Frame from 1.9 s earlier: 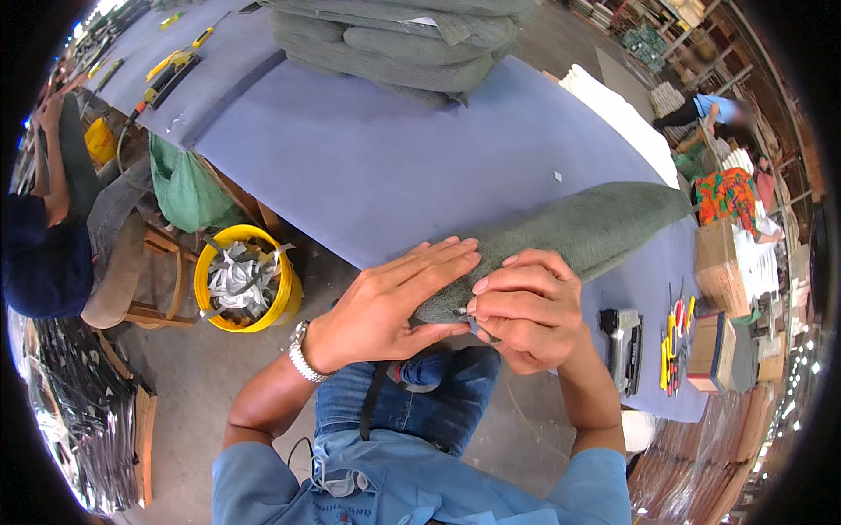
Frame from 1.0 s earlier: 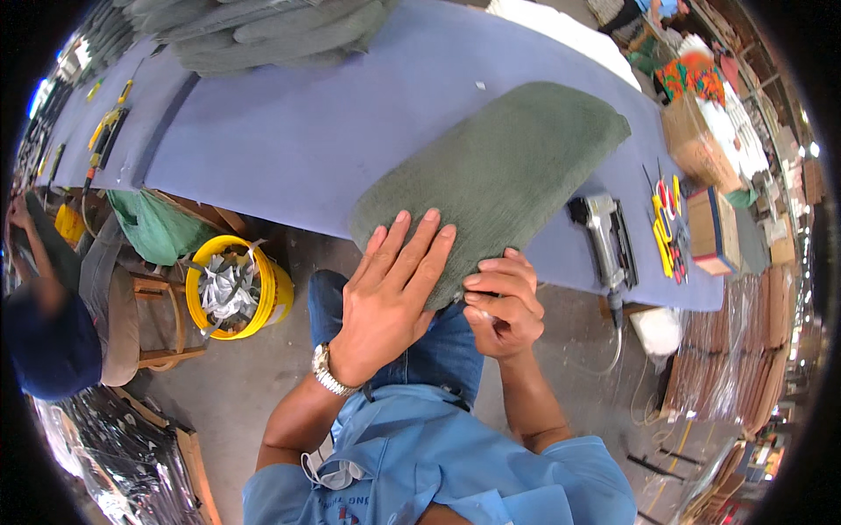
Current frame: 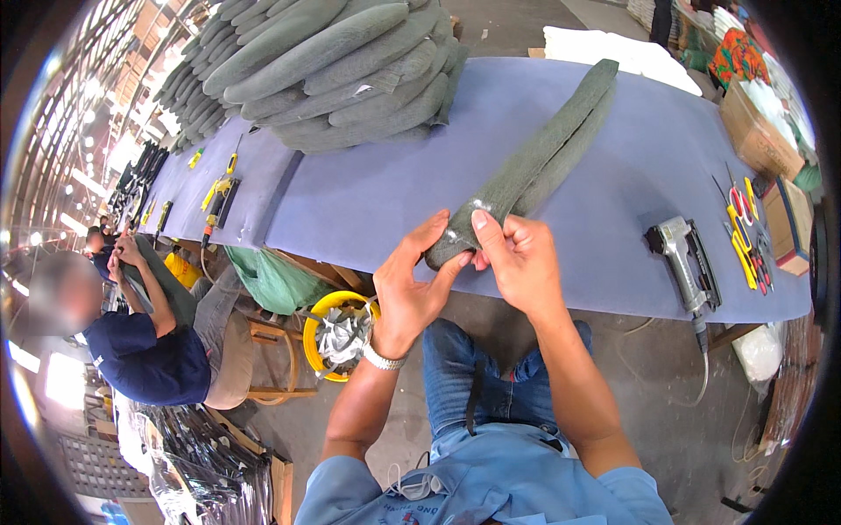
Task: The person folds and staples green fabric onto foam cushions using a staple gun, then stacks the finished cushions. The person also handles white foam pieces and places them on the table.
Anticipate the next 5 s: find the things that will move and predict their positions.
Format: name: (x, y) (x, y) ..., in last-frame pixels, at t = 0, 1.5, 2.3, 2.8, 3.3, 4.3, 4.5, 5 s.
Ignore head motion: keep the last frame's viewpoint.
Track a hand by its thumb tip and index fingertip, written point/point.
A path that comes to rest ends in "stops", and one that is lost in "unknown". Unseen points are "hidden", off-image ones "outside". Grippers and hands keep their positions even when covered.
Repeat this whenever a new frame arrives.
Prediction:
green fabric cushion: (536, 164) (542, 203) (557, 228) (552, 234) (554, 242) (549, 139) (522, 134) (527, 136)
left hand: (464, 258)/(441, 225) outside/(138, 483) outside/(140, 509) outside/(141, 454) outside (550, 268)/(507, 190) (542, 246)/(483, 205) (544, 263)/(506, 202)
right hand: (475, 214)/(478, 253) (528, 260)/(528, 289) (545, 282)/(542, 308) (521, 304)/(516, 313) (534, 327)/(527, 326) (549, 159)/(559, 194) (506, 146)/(530, 181) (504, 213)/(566, 238)

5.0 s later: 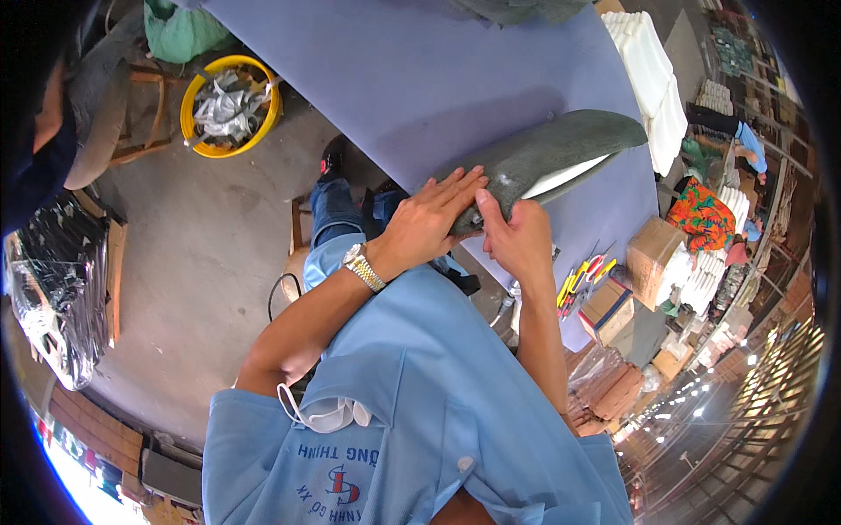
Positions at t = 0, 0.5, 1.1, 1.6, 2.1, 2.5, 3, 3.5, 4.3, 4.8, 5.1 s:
green fabric cushion: (545, 160) (533, 169) (540, 187) (539, 178) (535, 176) (532, 174) (525, 172) (526, 176) (535, 177) (533, 172) (532, 170)
left hand: (466, 232)/(483, 179) (450, 236)/(431, 184) (453, 207)/(423, 188) (455, 213)/(445, 186) (452, 211)/(444, 184) (449, 231)/(426, 197) (437, 226)/(447, 204) (432, 234)/(449, 223) (449, 216)/(425, 198) (441, 221)/(433, 192) (448, 233)/(431, 192)
right hand: (476, 193)/(493, 238) (472, 215)/(469, 241) (483, 228)/(476, 234) (473, 228)/(464, 231) (469, 227)/(462, 230) (469, 217)/(464, 225) (464, 213)/(458, 219) (463, 227)/(457, 228) (468, 240)/(465, 241) stops

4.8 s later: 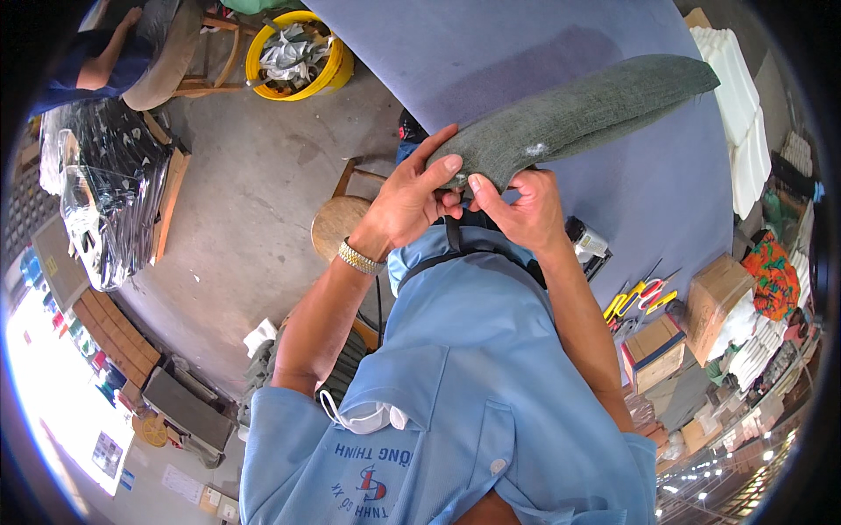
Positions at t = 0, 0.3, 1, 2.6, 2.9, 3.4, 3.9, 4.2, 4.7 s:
green fabric cushion: (573, 115) (572, 113) (577, 117) (583, 145) (582, 140) (582, 140) stops
silver pneumatic staple gun: (589, 247) (589, 247) (589, 247) (579, 249) (575, 278) (519, 273) (514, 279) (516, 282) (508, 275)
left hand: (450, 155)/(457, 133) (457, 172)/(454, 133) (474, 195)/(486, 146) (500, 224)/(484, 160) (495, 219)/(485, 159) (485, 219)/(487, 162) (486, 223)/(487, 166) (487, 224)/(486, 166) (478, 223)/(477, 159)
right hand: (471, 181)/(473, 183) (473, 181)/(475, 183) (488, 188)/(485, 192) (569, 256)/(600, 250) (550, 283)/(568, 261) (495, 288)/(515, 236) (492, 295)/(515, 242) (491, 296)/(516, 242) (485, 289)/(507, 238)

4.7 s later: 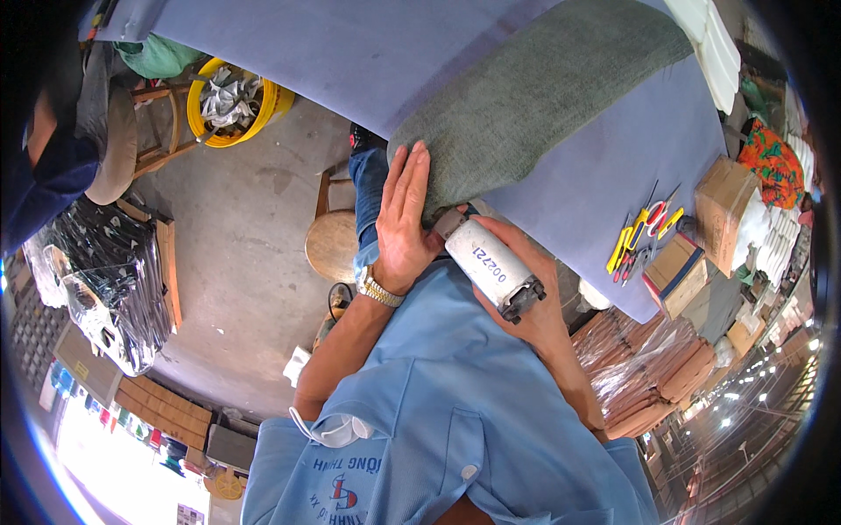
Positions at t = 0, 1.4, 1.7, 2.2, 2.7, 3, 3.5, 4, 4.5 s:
green fabric cushion: (536, 94) (503, 57) (503, 57) (504, 58) (500, 55) (505, 47) (496, 36) (460, 28) (517, 82)
silver pneumatic staple gun: (488, 262) (449, 232) (452, 236) (442, 227) (441, 222) (448, 220) (597, 172) (601, 188) (601, 188)
left hand: (451, 209)/(424, 149) (422, 162)/(399, 111) (419, 161)/(400, 110) (418, 166)/(400, 114) (420, 175)/(382, 108) (417, 167)/(386, 106) (418, 149)/(374, 102) (389, 154)/(368, 131) (368, 191)/(357, 150)
right hand: (474, 278)/(480, 220) (431, 249)/(443, 177) (432, 247)/(444, 177) (428, 239)/(435, 173) (429, 227)/(431, 168) (439, 234)/(442, 168) (579, 185)/(603, 162) (600, 53)/(602, 38) (633, 24)/(615, 11)

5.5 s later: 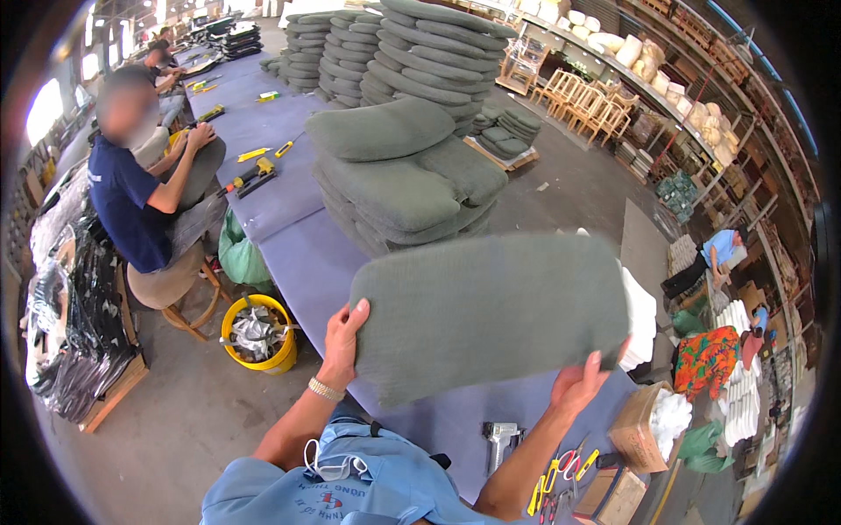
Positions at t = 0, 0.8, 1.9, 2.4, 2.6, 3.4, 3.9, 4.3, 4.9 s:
green fabric cushion: (489, 312) (433, 161) (431, 156) (419, 134) (419, 134) (445, 143) (462, 149) (395, 84) (358, 101)
left hand: (365, 304)/(374, 302) (387, 191)/(387, 191) (336, 127)/(329, 132) (316, 168)/(310, 165) (311, 224)/(313, 223) (384, 174)/(413, 217) (434, 204)/(437, 189) (388, 138)/(409, 129) (333, 137)/(336, 153)
right hand: (588, 353)/(613, 334) (485, 219)/(489, 222) (481, 188)/(499, 197) (486, 196)/(503, 196) (395, 138)/(401, 123) (458, 381)/(472, 377) (426, 380)/(436, 376) (512, 215)/(522, 206) (432, 150)/(444, 149)

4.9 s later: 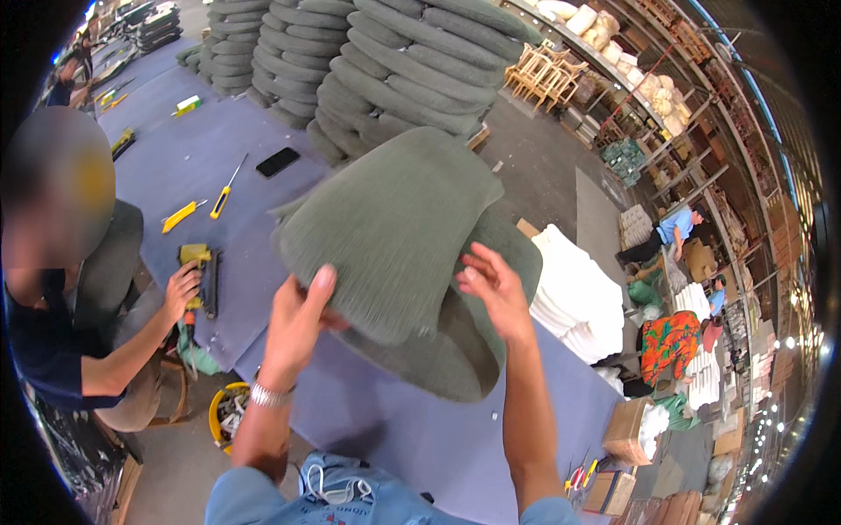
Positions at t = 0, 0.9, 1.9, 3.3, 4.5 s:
green fabric cushion: (388, 234) (421, 219) (411, 282) outside hidden
stack of green cushions: (447, 335) (447, 335) (390, 332) outside hidden
left hand: (328, 273)/(328, 278) (207, 229)/(232, 214) (307, 200)/(318, 196) outside unknown
right hand: (477, 263)/(479, 242) (557, 193)/(545, 191) (566, 359)/(537, 344) outside unknown

